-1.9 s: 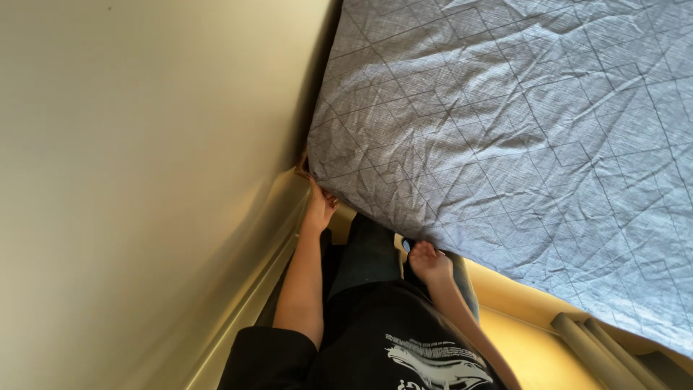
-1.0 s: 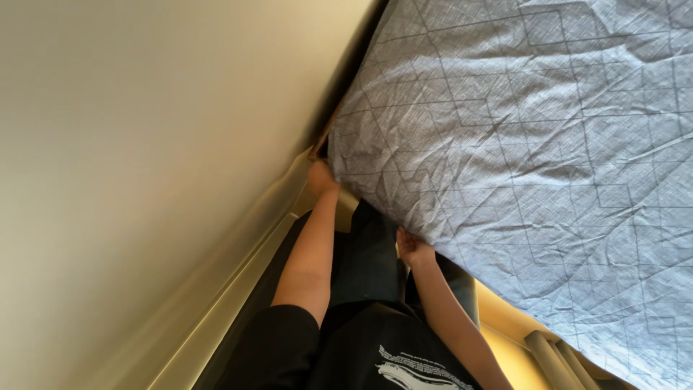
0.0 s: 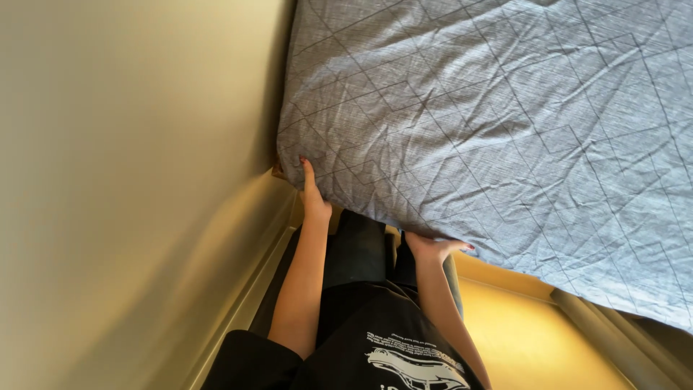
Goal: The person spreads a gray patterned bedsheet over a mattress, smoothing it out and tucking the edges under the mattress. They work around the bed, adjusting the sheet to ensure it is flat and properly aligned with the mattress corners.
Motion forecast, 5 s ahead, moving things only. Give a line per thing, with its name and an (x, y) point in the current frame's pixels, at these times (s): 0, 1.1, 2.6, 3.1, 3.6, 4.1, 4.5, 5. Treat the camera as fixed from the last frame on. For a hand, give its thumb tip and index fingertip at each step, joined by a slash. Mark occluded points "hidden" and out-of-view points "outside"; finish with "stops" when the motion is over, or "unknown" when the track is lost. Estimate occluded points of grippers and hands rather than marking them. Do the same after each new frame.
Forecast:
gray patterned bedsheet: (493, 130) (505, 171) (474, 134) (495, 107) (498, 115) (511, 82) (493, 42) (474, 42)
left hand: (305, 162)/(308, 159) (336, 181)/(343, 178) (320, 164)/(307, 155) (320, 166)/(313, 158) (310, 155)/(272, 152) (301, 107)/(309, 106) (297, 114)/(296, 111) (287, 110)/(284, 109)
right hand: (477, 247)/(435, 220) (500, 244)/(449, 223) (445, 214)/(424, 205) (442, 209)/(419, 212) (429, 205)/(415, 203) (320, 121)/(314, 100) (293, 72)/(304, 62) (299, 93)/(302, 86)

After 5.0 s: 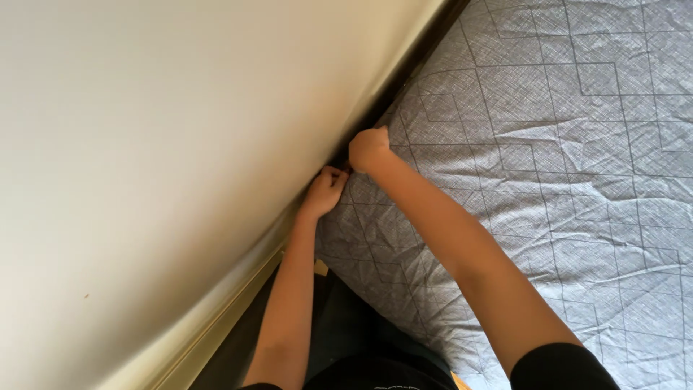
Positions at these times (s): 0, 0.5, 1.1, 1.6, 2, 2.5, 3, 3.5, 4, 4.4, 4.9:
gray patterned bedsheet: (541, 190) (538, 186) (545, 183) (564, 182) (590, 131) (619, 98) (604, 105) (632, 85) (638, 82) (645, 93) (692, 31)
left hand: (343, 174)/(339, 170) (348, 168)/(348, 160) (353, 177)/(350, 165) (366, 155)/(368, 152) (454, 108)/(427, 67) (480, 77)/(440, 69) (477, 71)/(459, 65) (516, 34)/(476, 28) outside/(512, 15) (503, 24)/(473, 40) outside
right hand: (360, 162)/(363, 155) (351, 171)/(358, 157) (353, 170)/(357, 164) (403, 96)/(433, 82) (420, 65)/(442, 51) (456, 30)/(465, 22) (434, 65)/(450, 37) outside (473, 16)/outside (470, 14)/(479, 11) outside

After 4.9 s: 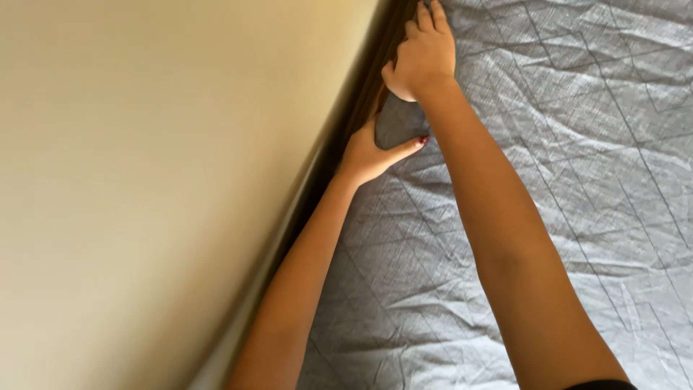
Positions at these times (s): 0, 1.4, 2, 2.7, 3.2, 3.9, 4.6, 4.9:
gray patterned bedsheet: (531, 190) (516, 368) outside outside outside outside outside (457, 383)
left hand: (420, 144)/(388, 110) (258, 346)/(257, 327) outside outside/(259, 372) outside (245, 354)/(254, 350) (250, 355)/(246, 351) (252, 351)/(252, 343)
right hand: (387, 66)/(410, 50) outside outside outside outside outside outside outside/(257, 374)

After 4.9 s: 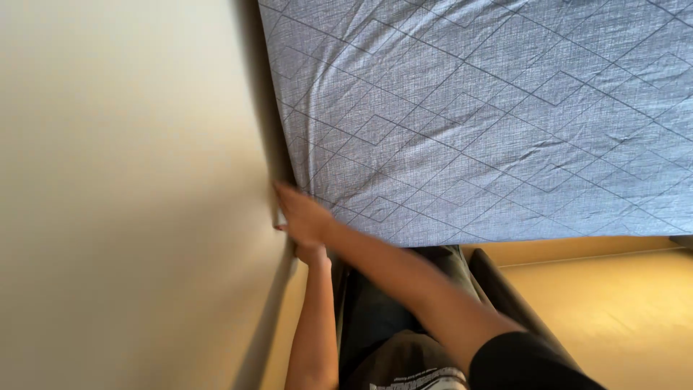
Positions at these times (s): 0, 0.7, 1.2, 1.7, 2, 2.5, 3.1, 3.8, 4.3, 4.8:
gray patterned bedsheet: (482, 119) (486, 131) (463, 142) (464, 156) (464, 164) (470, 174) (472, 171) (476, 167) stops
left hand: (312, 227)/(310, 224) (319, 215)/(304, 218) (326, 219)/(331, 210) (327, 221)/(325, 206) (347, 227)/(350, 212) (354, 225)/(365, 203) (353, 225)/(364, 214) (393, 216)/(400, 201) (387, 215)/(394, 210) (318, 211)/(337, 203)
right hand: (292, 218)/(286, 178) (591, 198)/(647, 213) (572, 206)/(541, 194) (566, 208)/(543, 209) (546, 216)/(514, 215) (553, 213)/(517, 198) (539, 211)/(500, 204) (507, 221)/(469, 205) (502, 220)/(464, 209) (466, 219)/(434, 202)

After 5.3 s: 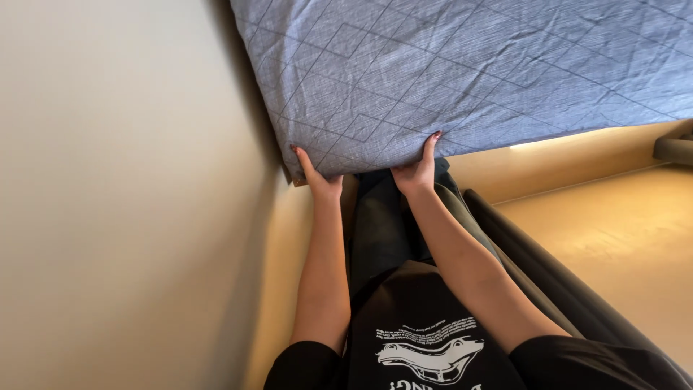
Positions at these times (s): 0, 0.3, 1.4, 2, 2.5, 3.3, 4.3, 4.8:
gray patterned bedsheet: (449, 76) (457, 68) (482, 50) (474, 55) (458, 53) (447, 34) (472, 11) (528, 33)
left hand: (295, 152)/(304, 142) (286, 149)/(288, 156) (416, 128)/(415, 126) (416, 130)/(413, 125) (441, 135)/(462, 141) (448, 120)/(448, 123) (496, 115)/(493, 128) (550, 101)/(538, 114)
right hand: (440, 135)/(411, 135) (485, 129)/(470, 128) (596, 97)/(564, 97) (573, 116)/(540, 125) (548, 112)/(503, 115) (563, 92)/(525, 121) outside/(634, 83) (655, 73)/(618, 95)

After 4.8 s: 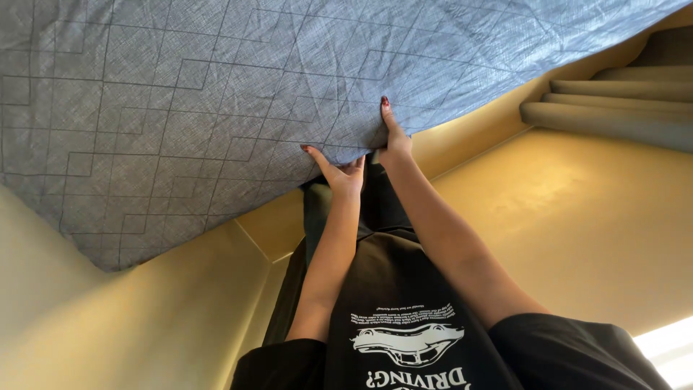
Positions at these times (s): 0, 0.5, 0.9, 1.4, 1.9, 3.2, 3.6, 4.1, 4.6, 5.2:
gray patterned bedsheet: (271, 97) (261, 89) (263, 88) (310, 68) (327, 49) outside outside outside outside outside
left hand: (307, 152)/(332, 149) (310, 152)/(334, 145) (306, 151)/(327, 152) (363, 120)/(378, 118) (367, 122)/(375, 119) (464, 70)/(458, 68) (456, 70)/(463, 79) (542, 28)/(529, 41) outside/(571, 33) outside/(566, 12)
right hand: (386, 105)/(392, 117) (392, 107)/(393, 122) (435, 81)/(423, 79) (472, 58)/(459, 60) (476, 56)/(465, 77) outside/(542, 12) outside/(545, 20) outside outside outside

